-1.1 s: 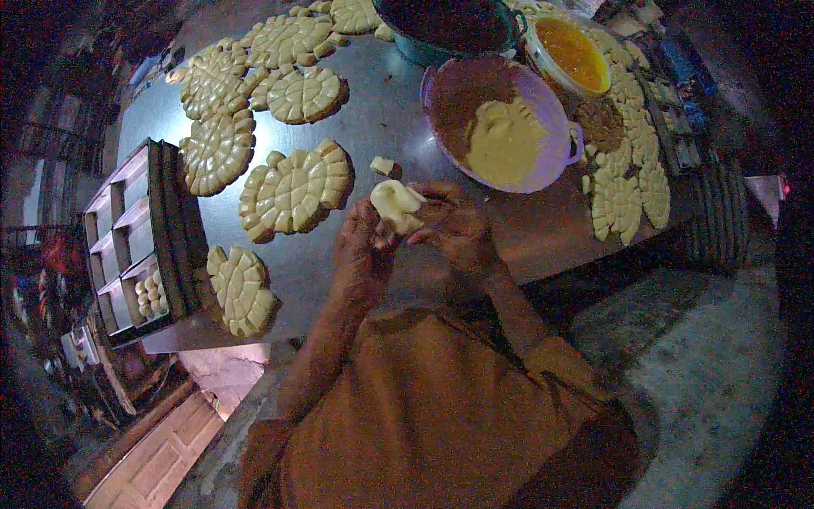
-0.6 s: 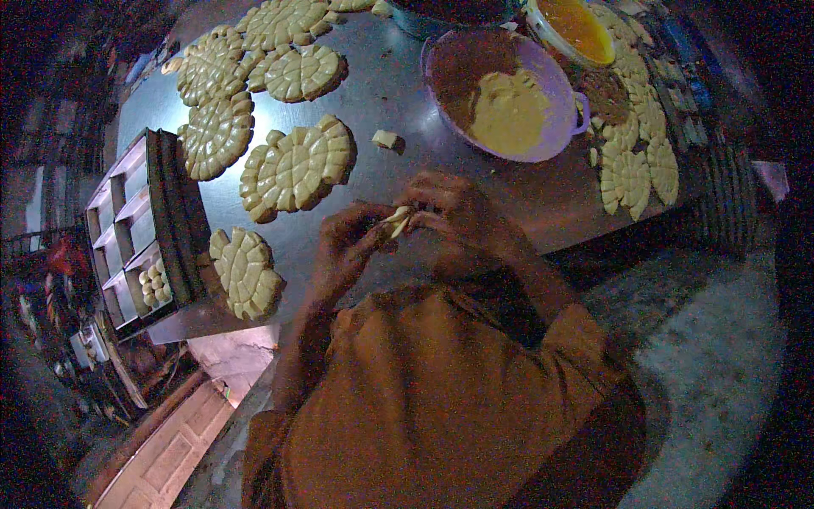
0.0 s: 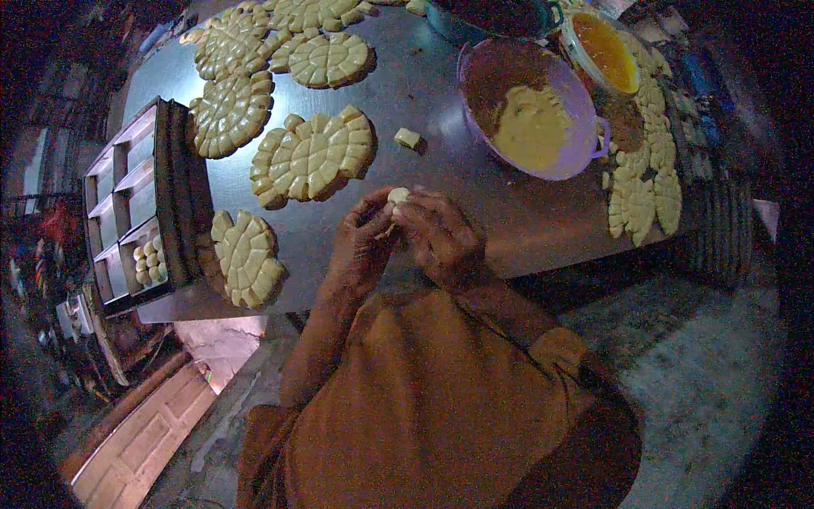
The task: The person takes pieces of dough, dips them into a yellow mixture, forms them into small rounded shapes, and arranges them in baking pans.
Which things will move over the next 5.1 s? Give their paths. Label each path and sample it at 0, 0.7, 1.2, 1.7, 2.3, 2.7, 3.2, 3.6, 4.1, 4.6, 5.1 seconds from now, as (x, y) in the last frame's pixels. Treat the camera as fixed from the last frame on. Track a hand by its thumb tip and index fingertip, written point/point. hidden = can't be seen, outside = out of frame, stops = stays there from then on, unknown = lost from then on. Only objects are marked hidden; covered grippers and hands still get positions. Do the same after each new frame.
pale dough piece: (398, 197) (394, 206) (390, 211) (382, 210) (385, 208) (385, 208) (385, 208) (385, 208) (385, 208) (385, 208) hidden
pale dough piece: (407, 137) (407, 137) (407, 137) (407, 137) (407, 137) (473, 102) (553, 70) (605, 54) (574, 43) (577, 33) (426, 159)
left hand: (387, 204)/(392, 194) (390, 204)/(393, 195) (383, 207)/(386, 203) (367, 217)/(355, 173) (359, 222)/(358, 213) (349, 195)/(350, 188) (494, 208)/(495, 183) (401, 192)/(406, 191) (336, 191)/(340, 189) (377, 177)/(384, 177) (393, 175)/(418, 169)
right hand: (405, 216)/(403, 191) (411, 230)/(403, 213) (400, 205)/(400, 201) (401, 207)/(393, 196) (402, 190)/(394, 182) (397, 145)/(393, 134) (447, 218)/(436, 202) (606, 59)/(606, 48) (569, 46)/(568, 37) (587, 36)/(575, 20) (445, 167)/(433, 116)

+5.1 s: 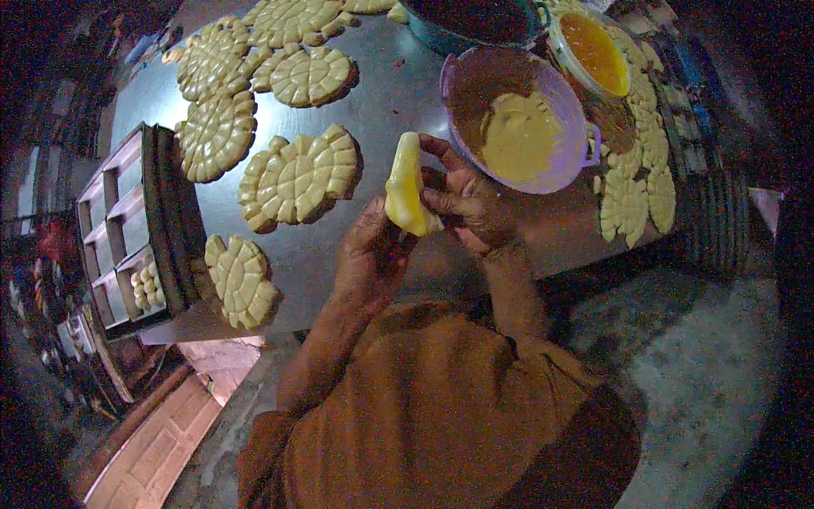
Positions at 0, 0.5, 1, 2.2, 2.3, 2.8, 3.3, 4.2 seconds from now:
pale dough piece: (407, 188) (379, 201) (386, 243) (373, 209) (377, 215) (382, 215) (386, 233) (401, 238)
left hand: (375, 204)/(401, 194) (375, 199)/(372, 194) (364, 212)/(381, 220) (361, 208)/(369, 199) (366, 212)/(374, 203) (379, 222)/(377, 212) (379, 243)/(361, 192) (280, 135)/(259, 134)
right hand: (426, 196)/(413, 141) (409, 239)/(388, 219) (415, 236)/(400, 224) (383, 249)/(374, 230) (390, 249)/(377, 230) (390, 217)/(389, 206) (393, 237)/(394, 217) (413, 211)/(412, 197)

